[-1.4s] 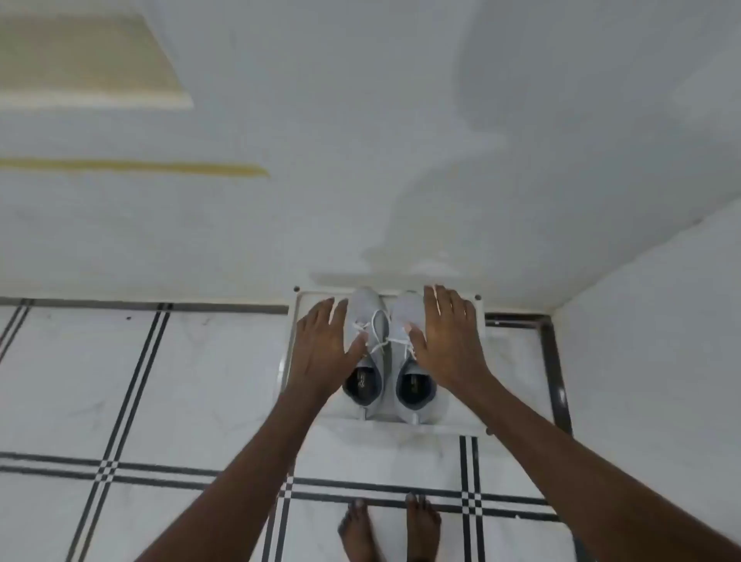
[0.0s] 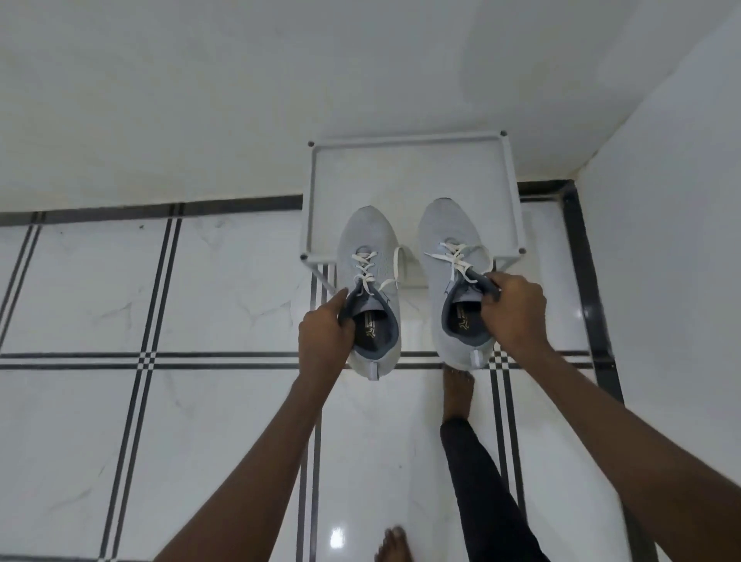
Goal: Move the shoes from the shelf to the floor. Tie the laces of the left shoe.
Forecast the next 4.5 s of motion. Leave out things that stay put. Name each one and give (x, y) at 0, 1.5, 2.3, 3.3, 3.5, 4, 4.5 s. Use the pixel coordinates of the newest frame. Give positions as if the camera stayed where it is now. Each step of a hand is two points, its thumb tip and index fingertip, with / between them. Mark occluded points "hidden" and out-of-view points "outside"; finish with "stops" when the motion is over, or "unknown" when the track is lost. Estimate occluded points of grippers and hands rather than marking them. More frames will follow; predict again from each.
grey sneaker with white laces: (369, 292) (380, 392) (376, 390) (366, 390) stops
grey sneaker with white laces: (457, 283) (430, 377) stops
left hand: (341, 320)/(353, 293) (372, 387)/(365, 400) (361, 386)/(360, 392) (355, 378)/(354, 372) (357, 369)/(364, 366) (372, 372)/(370, 380) (356, 367)/(361, 365)
right hand: (494, 293)/(485, 285) (395, 396)/(393, 390) (390, 381)/(395, 395) (379, 373)/(375, 374) (379, 360)/(373, 361) (371, 356)/(370, 365) (369, 371)/(361, 371)

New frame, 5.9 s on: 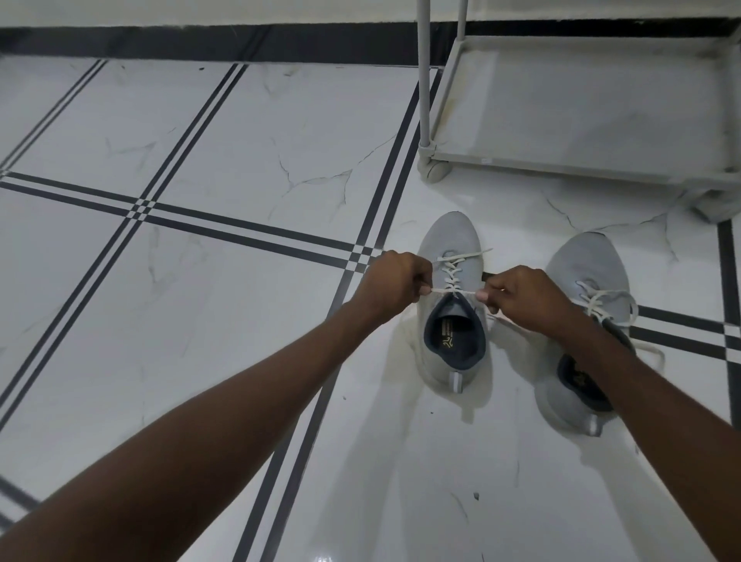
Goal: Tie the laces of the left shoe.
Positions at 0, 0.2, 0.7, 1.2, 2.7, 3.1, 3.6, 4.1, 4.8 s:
left hand: (417, 287)/(423, 291) (406, 301)/(411, 307) (402, 273)/(401, 288) (452, 240)/(453, 251) (460, 273)/(456, 270) (458, 274)/(455, 273) (409, 298)/(400, 303) (395, 295)/(410, 301) (445, 300)/(440, 274)
right hand: (477, 291)/(496, 311) (492, 298)/(513, 317) (508, 284)/(510, 303) (481, 266)/(473, 270) (471, 274)/(478, 270) (474, 278)/(465, 275) (507, 302)/(509, 308) (517, 297)/(518, 305) (491, 298)/(485, 281)

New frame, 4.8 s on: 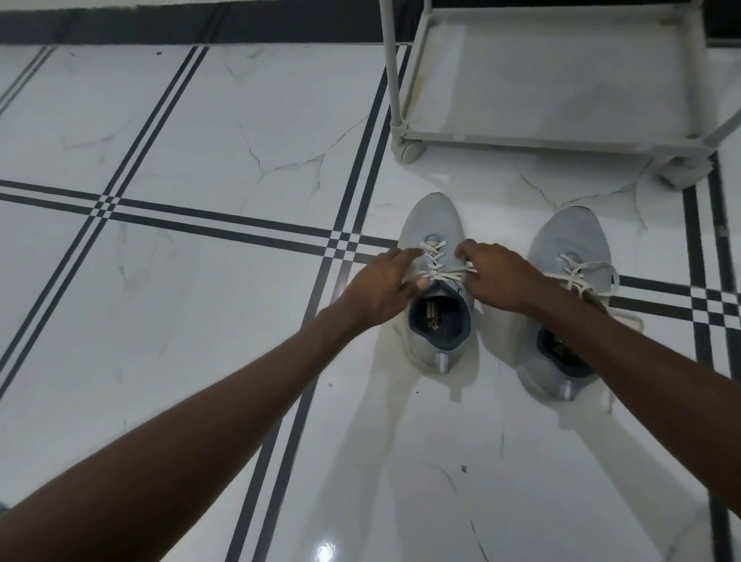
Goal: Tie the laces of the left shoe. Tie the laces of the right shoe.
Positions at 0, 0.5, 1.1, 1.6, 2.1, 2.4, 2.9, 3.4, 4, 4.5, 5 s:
left hand: (423, 280)/(417, 254) (419, 268)/(414, 267) (408, 282)/(401, 285) (488, 254)/(476, 249) (563, 306)/(544, 291) (525, 267)/(528, 247) (516, 284)/(512, 268) (507, 292)/(496, 302) (515, 269)/(486, 282) (575, 260)/(574, 261) (616, 288)/(614, 295)
right hand: (469, 274)/(463, 258) (452, 269)/(453, 267) (456, 283)/(469, 288) (561, 273)/(567, 253) (584, 323)/(603, 308) (591, 309)/(625, 317) (604, 307)/(612, 318) (621, 310)/(648, 330) (630, 305)/(644, 322) (646, 244)/(634, 248) (629, 225)/(616, 230)

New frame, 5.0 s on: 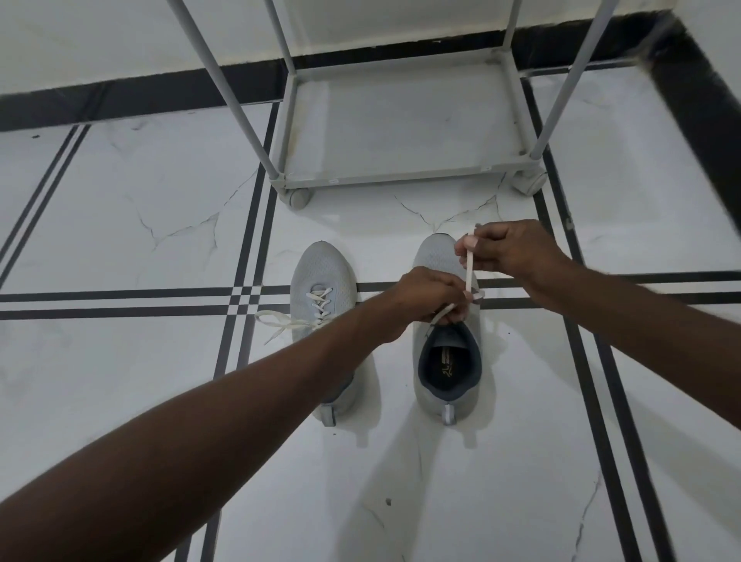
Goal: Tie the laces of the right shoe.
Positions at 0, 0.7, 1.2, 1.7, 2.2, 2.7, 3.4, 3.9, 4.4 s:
left hand: (469, 298)/(473, 304) (427, 282)/(428, 278) (435, 272)/(428, 277) (424, 313)/(417, 279) (400, 316)/(406, 321) (391, 324)/(394, 337) (440, 270)/(443, 273) (436, 291)/(438, 282) (447, 288)/(452, 294)
right hand: (465, 241)/(461, 246) (463, 325)/(476, 320) (470, 267)/(470, 276) (496, 310)/(487, 312) (475, 313)/(500, 331) (491, 320)/(513, 333) (470, 287)/(457, 288) (461, 291)/(445, 273) (448, 297)/(448, 276)

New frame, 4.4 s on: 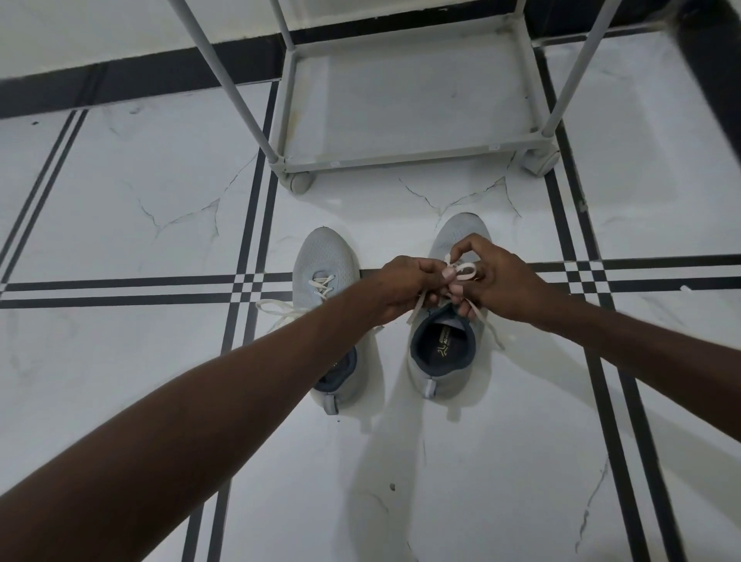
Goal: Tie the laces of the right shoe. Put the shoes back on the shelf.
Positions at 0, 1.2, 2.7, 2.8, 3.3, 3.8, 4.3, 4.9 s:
grey sneaker with white laces: (325, 301) (325, 301) (325, 301) (325, 301) (325, 301) (325, 301) (325, 301) (348, 332)
grey sneaker with white laces: (449, 305) (452, 303) (460, 308) (460, 311) (461, 320) (461, 319) (454, 320) (434, 321)
left hand: (452, 276)/(457, 282) (417, 290)/(401, 294) (434, 326)/(432, 285) (444, 322)/(439, 304) (443, 316)/(426, 316) (435, 320)/(420, 327) (355, 321)/(312, 253) (343, 361)/(327, 343)
right hand: (453, 285)/(453, 264) (490, 294)/(492, 305) (477, 310)/(464, 276) (473, 313)/(463, 298) (481, 313)/(488, 314) (467, 312)/(485, 307) (450, 337)/(488, 336) (450, 353)/(470, 337)

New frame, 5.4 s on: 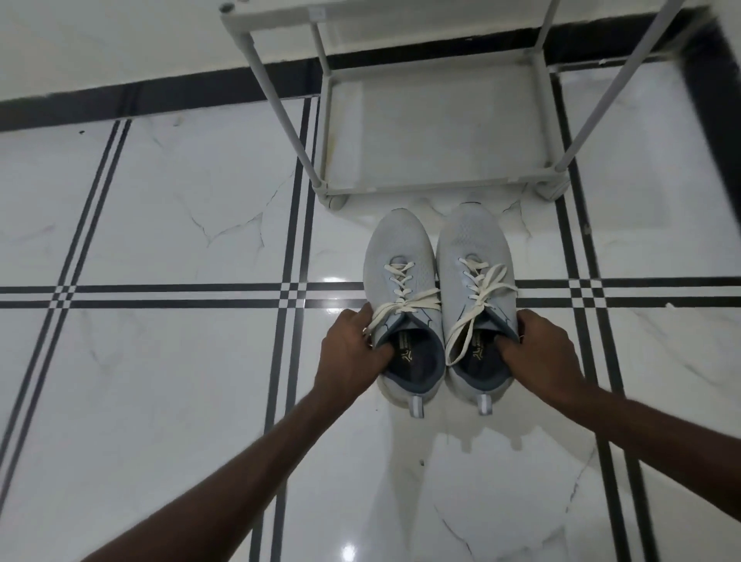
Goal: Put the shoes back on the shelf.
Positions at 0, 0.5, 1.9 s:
grey sneaker with white laces: (404, 308) outside outside
grey sneaker with white laces: (477, 306) outside outside
left hand: (388, 343)/(383, 325) (245, 70)/(277, 8) outside
right hand: (499, 337)/(508, 338) outside outside

